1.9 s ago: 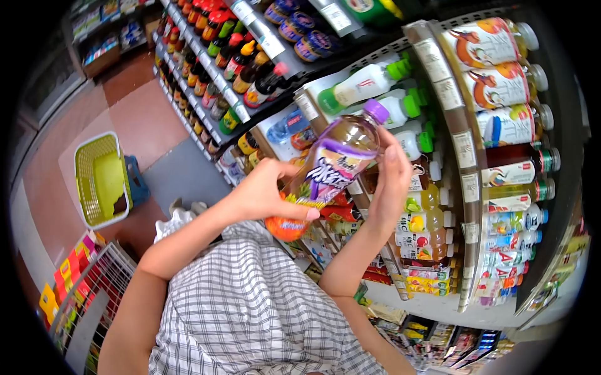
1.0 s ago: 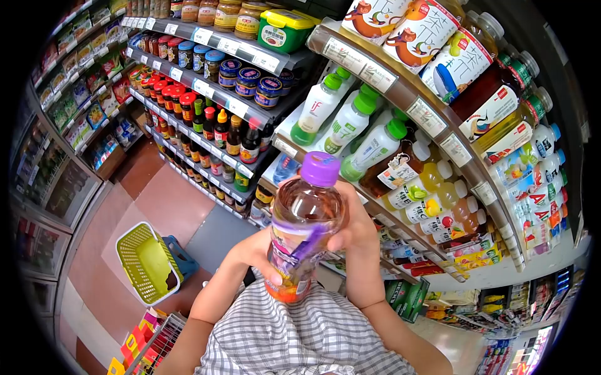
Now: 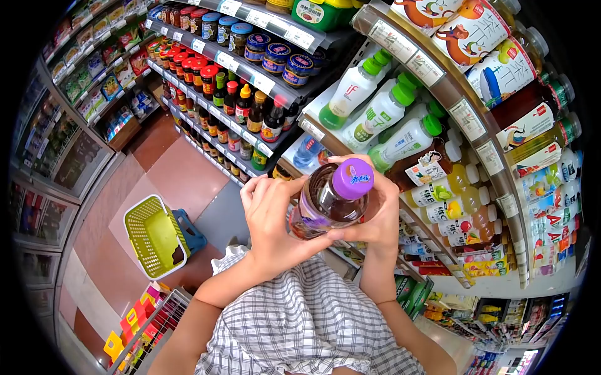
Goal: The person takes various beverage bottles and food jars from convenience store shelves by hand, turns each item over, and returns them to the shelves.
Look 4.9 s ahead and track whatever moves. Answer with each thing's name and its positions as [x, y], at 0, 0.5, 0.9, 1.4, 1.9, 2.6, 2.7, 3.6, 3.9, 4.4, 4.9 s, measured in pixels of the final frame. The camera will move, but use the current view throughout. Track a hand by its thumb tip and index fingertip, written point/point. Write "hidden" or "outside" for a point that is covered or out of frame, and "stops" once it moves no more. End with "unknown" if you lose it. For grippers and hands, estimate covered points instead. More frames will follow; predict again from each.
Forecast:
purple-capped iced tea bottle: [328, 201] [326, 198] [308, 191] [294, 189] [283, 190] [269, 238] [261, 243] [176, 263] [169, 247] [220, 213] [232, 196]
left hand: [336, 229]/[306, 182] [329, 229]/[300, 194] [327, 221]/[299, 179] [327, 218]/[294, 182] [324, 218]/[292, 184] [309, 209]/[318, 189] [302, 204]/[315, 192] [326, 211]/[312, 172] [317, 211]/[303, 167] [297, 190]/[312, 191] [303, 183]/[318, 184]
right hand: [326, 238]/[333, 164] [326, 238]/[330, 166] [313, 228]/[322, 161] [327, 192]/[330, 146] [320, 185]/[321, 147] [304, 157]/[309, 152] [306, 159]/[309, 154] [327, 160]/[337, 152] [327, 174]/[335, 164] [330, 186]/[340, 178] [327, 196]/[330, 184]

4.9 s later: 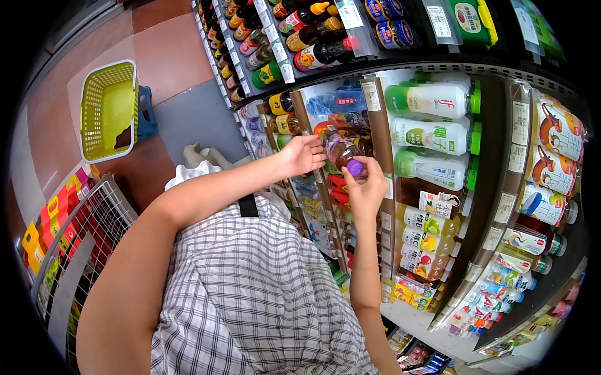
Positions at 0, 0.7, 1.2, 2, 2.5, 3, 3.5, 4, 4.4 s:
purple-capped iced tea bottle: [340, 150] [340, 127] [344, 126] [334, 122] [344, 121] stops
blue-capped clear water bottle: [335, 101] [335, 101] [335, 101] [335, 101] [339, 102] [346, 100] [338, 87] [325, 110] [329, 110]
left hand: [316, 135]/[327, 143] [317, 125]/[327, 133] [326, 123]/[337, 129] [328, 131]/[321, 140] [326, 118]/[328, 93] [342, 113]/[350, 91] [339, 100]/[335, 77] [328, 119]/[327, 92] [314, 123]/[313, 99]
right hand: [347, 169]/[357, 160] [343, 150]/[352, 141] [350, 144]/[363, 133] [340, 134]/[368, 117] [330, 146]/[358, 127] [323, 162]/[351, 142] [318, 163]/[343, 143] [318, 120]/[340, 101] [334, 117]/[346, 110]

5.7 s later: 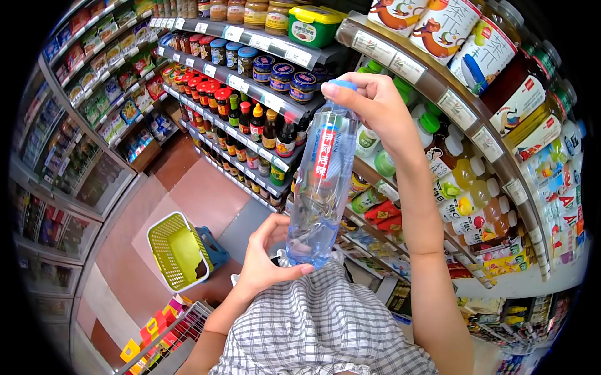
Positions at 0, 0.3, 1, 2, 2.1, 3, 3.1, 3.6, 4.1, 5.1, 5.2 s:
blue-capped clear water bottle: [322, 178] [329, 185] [311, 187] [322, 188] [317, 186] [304, 183] [305, 184] [308, 185] [314, 192] [316, 219] [317, 221]
left hand: [314, 269]/[300, 225] [314, 277]/[302, 233] [297, 267]/[268, 232] [304, 280]/[299, 227] [307, 272]/[287, 228] [292, 257]/[258, 230] [292, 257]/[258, 231] [296, 260]/[261, 231] [294, 259]/[260, 230] [310, 277]/[283, 238] [310, 278]/[284, 239]
right hand: [322, 90]/[324, 101] [333, 99]/[336, 107] [326, 105]/[330, 107] [354, 121]/[334, 105] [344, 116]/[333, 107] [350, 120]/[325, 98] [352, 119]/[327, 97] [350, 122]/[328, 93] [368, 163]/[333, 98] [374, 206]/[316, 139] [373, 210]/[320, 143]

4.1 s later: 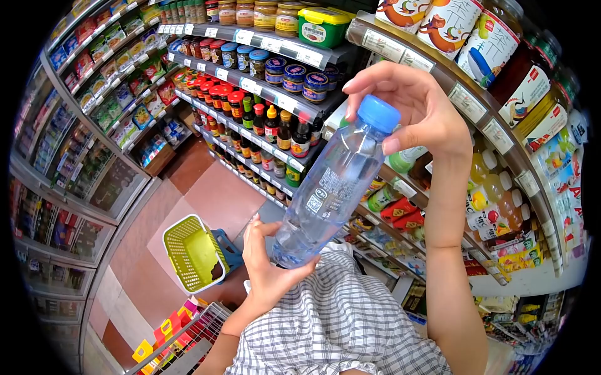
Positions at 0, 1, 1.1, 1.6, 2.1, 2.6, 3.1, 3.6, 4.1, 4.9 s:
blue-capped clear water bottle: [332, 186] [335, 211] [336, 212] [341, 208] [316, 197] [315, 188] [321, 182] [327, 189] [334, 196] [326, 195]
left hand: [313, 255]/[279, 227] [328, 273]/[302, 234] [329, 274]/[303, 235] [331, 280]/[308, 238] [318, 267]/[287, 240] [312, 256]/[278, 234] [317, 254]/[281, 229] [323, 266]/[296, 235] [292, 272]/[316, 236] [333, 257]/[311, 222]
right hand: [385, 154]/[349, 93] [394, 188]/[335, 131] [393, 192]/[339, 134] [386, 162]/[349, 126] [346, 112]/[324, 107] [365, 102]/[327, 91] [368, 98]/[330, 88] [360, 110]/[331, 98] [367, 114]/[346, 102] [317, 156]/[328, 135]

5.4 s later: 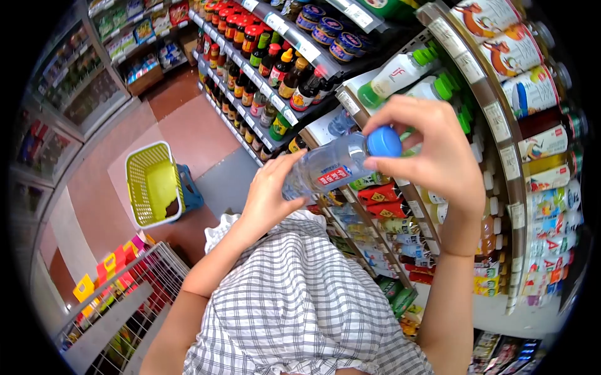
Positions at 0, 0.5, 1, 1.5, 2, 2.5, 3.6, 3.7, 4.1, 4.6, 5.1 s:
blue-capped clear water bottle: [333, 166] [339, 166] [332, 141] [328, 132] [330, 126] [342, 121] [334, 126] stops
left hand: [308, 201]/[302, 155] [331, 207]/[328, 176] [316, 163]/[327, 145] [313, 151]/[323, 135] [330, 141]/[324, 117] [337, 134]/[330, 113] [313, 159]/[304, 137] [307, 164]/[298, 142] [302, 168]/[295, 146] [304, 180]/[300, 156] [296, 228]/[299, 204]
right hand: [374, 160]/[376, 132] [362, 162]/[366, 143] [342, 153]/[345, 140] [334, 139]/[335, 127] [331, 125]/[332, 113] [323, 145]/[320, 130] [388, 92]/[313, 114] [401, 113]/[318, 128] [465, 240]/[367, 299] [388, 328]/[455, 278] outside

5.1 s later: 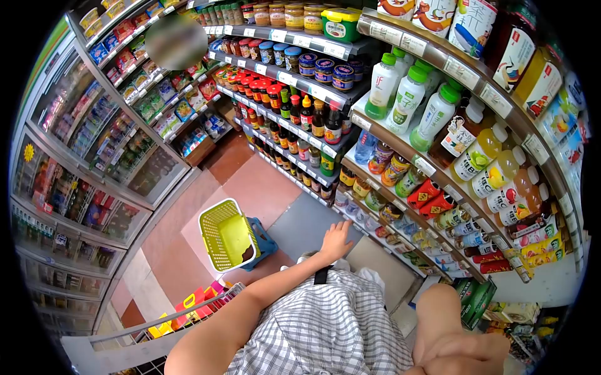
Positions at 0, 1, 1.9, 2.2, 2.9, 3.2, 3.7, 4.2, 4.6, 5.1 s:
left hand: [351, 242]/[349, 219] [371, 283]/[381, 271] [343, 276]/[347, 268] [329, 265]/[329, 257] [293, 209]/[292, 203] [274, 178]/[274, 171] [246, 175]/[247, 171] [257, 162]/[258, 157] [273, 134]/[274, 129] [282, 134]/[283, 130]
right hand: [369, 366]/outside [392, 316]/[396, 322] [372, 300]/[379, 308] [363, 282]/[373, 291] [307, 215]/[325, 221] [281, 170]/[299, 178] [251, 130]/[261, 135] [316, 91]/[332, 80] [331, 78]/[355, 73] [333, 77]/[354, 73]

